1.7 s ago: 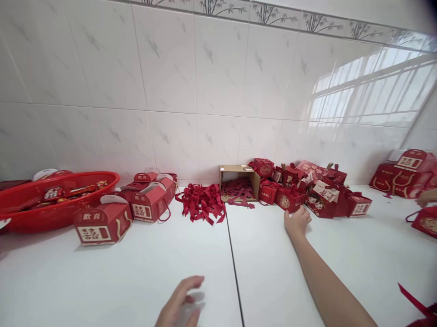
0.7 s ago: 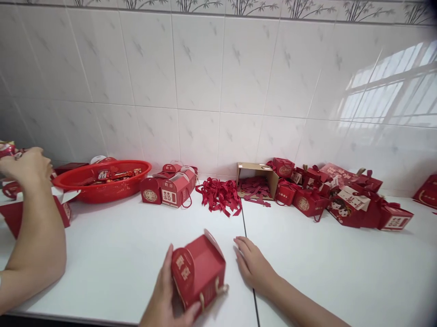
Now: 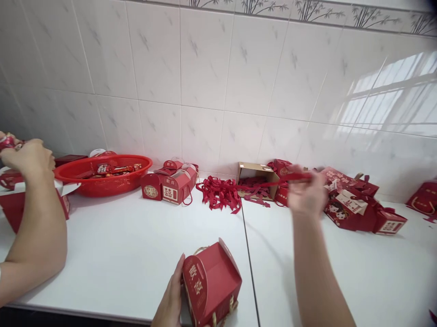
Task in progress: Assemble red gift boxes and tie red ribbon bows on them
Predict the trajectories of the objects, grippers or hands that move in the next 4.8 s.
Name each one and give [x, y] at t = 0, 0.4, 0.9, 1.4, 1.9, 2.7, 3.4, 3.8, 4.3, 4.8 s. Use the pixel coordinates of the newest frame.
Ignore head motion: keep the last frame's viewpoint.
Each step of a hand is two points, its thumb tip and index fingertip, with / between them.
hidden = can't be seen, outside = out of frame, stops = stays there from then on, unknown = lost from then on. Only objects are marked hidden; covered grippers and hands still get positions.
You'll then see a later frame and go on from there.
red gift box with gold rope handles: [211, 284] [225, 268] [228, 268] [227, 267] [227, 268] [225, 272] [223, 270] [220, 270] [219, 274] [219, 275]
red satin ribbon: [290, 179] [287, 211] [280, 278] [282, 278] [284, 275] [260, 263] [280, 238] [235, 256] [226, 251] [223, 242]
left hand: [203, 319]/[179, 260] [206, 280]/[205, 242] [224, 252]/[236, 243] [231, 251]/[243, 245] [236, 249]/[246, 245] [226, 238]/[231, 241] [216, 228]/[215, 222] [206, 232]/[203, 228] [203, 232]/[200, 228] [205, 234]/[206, 225]

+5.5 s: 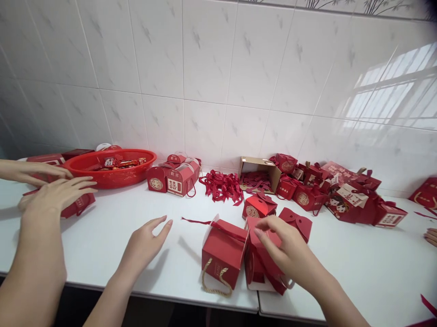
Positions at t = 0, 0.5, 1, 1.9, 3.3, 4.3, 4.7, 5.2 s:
red satin ribbon: [232, 233] [231, 229] [225, 232] [229, 227] [228, 235] [222, 229] [221, 239] [226, 233]
left hand: [173, 222]/[169, 218] [210, 219]/[208, 232] [203, 232]/[205, 229] [200, 226]/[191, 236] [201, 228]/[183, 246] [206, 227]/[207, 217] [215, 240]/[215, 232] [185, 223]/[192, 218]
right hand: [256, 232]/[253, 232] [253, 242]/[245, 235] [259, 240]/[263, 247] [255, 235]/[255, 241] [263, 239]/[267, 247] [257, 236]/[240, 245] [246, 238]/[246, 252] [267, 235]/[270, 244]

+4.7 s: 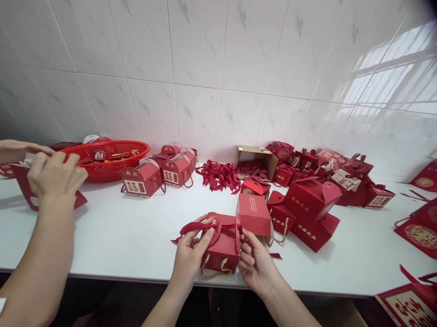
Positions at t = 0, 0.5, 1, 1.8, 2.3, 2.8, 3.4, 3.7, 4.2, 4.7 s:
red gift box with gold rope handles: [220, 243] [220, 246] [222, 249] [225, 258] [224, 255] [223, 255] [223, 251] [229, 251] [229, 253] [226, 255]
red satin ribbon: [218, 227] [223, 222] [227, 224] [230, 226] [231, 195] [221, 210] [227, 222] [230, 231] [229, 237] [229, 238]
left hand: [213, 228]/[212, 221] [181, 214]/[188, 209] [181, 183]/[183, 177] [216, 169]/[222, 168] [236, 199]/[231, 170] [221, 193]/[224, 188] [179, 206]/[175, 192] [156, 230]/[154, 217] [204, 232]/[207, 228] [234, 246]/[238, 234]
right hand: [243, 225]/[243, 238] [263, 221]/[266, 229] [280, 194]/[278, 204] [272, 162]/[266, 165] [237, 190]/[228, 195] [240, 212]/[223, 207] [280, 218]/[271, 208] [291, 241]/[285, 235] [276, 229]/[270, 225] [239, 240]/[251, 255]

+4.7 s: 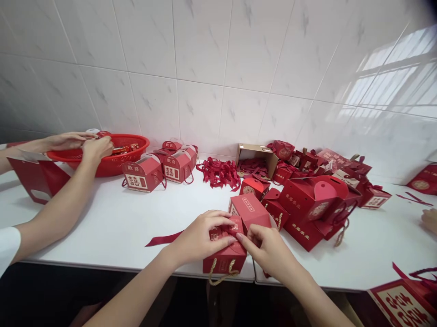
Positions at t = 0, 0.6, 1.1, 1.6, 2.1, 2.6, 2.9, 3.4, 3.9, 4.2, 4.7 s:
red gift box with gold rope handles: [225, 248] [222, 251] [219, 247] [221, 246] [220, 247] [225, 242] [223, 257] [225, 249] [221, 246] [219, 242] [214, 241]
red satin ribbon: [229, 233] [229, 233] [223, 232] [223, 233] [219, 235] [223, 233] [223, 231] [225, 228] [226, 227] [222, 226] [215, 227]
left hand: [233, 240]/[238, 229] [231, 241]/[237, 230] [212, 220]/[201, 228] [210, 221]/[193, 235] [201, 249]/[198, 258] [222, 234]/[222, 248] [217, 228]/[221, 239] [216, 232]/[230, 231] [221, 228]/[230, 233] [211, 220]/[211, 227] [210, 219]/[201, 230]
right hand: [239, 235]/[250, 249] [248, 228]/[262, 241] [248, 231]/[263, 244] [250, 234]/[263, 245] [248, 231]/[250, 234] [247, 224]/[249, 237] [227, 233]/[226, 242] [229, 234]/[229, 238] [231, 233]/[236, 234] [240, 230]/[242, 233] [243, 230]/[242, 231]

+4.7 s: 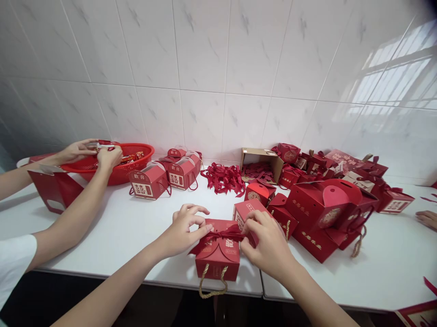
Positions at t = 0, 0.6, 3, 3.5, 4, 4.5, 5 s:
red gift box with gold rope handles: [218, 250] [218, 255] [268, 281] outside [392, 214] stops
red satin ribbon: [220, 235] [217, 240] [276, 293] outside [399, 199] stops
pinkish-red gift box with arched top: [253, 217] [253, 217] [253, 217] [253, 217] [253, 217] [257, 220] [223, 198]
left hand: [214, 226]/[206, 239] [208, 231]/[196, 242] [231, 321]/[233, 242] [219, 277]/[214, 231] [236, 239]/[239, 205] [258, 240]/[240, 193] [209, 183]/[213, 187]
right hand: [249, 238]/[247, 240] [251, 246]/[249, 247] [271, 294]/[283, 251] [409, 194]/outside unknown

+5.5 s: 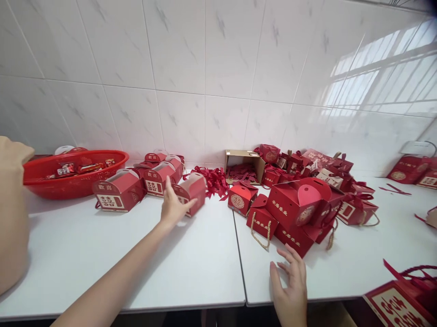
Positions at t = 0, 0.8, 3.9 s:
pinkish-red gift box with arched top: [190, 193] [176, 184] [176, 184]
small red gift box with gold emblem: [242, 198] [236, 197] [155, 203]
left hand: [197, 199]/[168, 177] [238, 204]/[236, 198] [183, 270]/[179, 246]
right hand: [275, 263]/[277, 253] [270, 261]/[273, 248] [302, 222]/[346, 216]

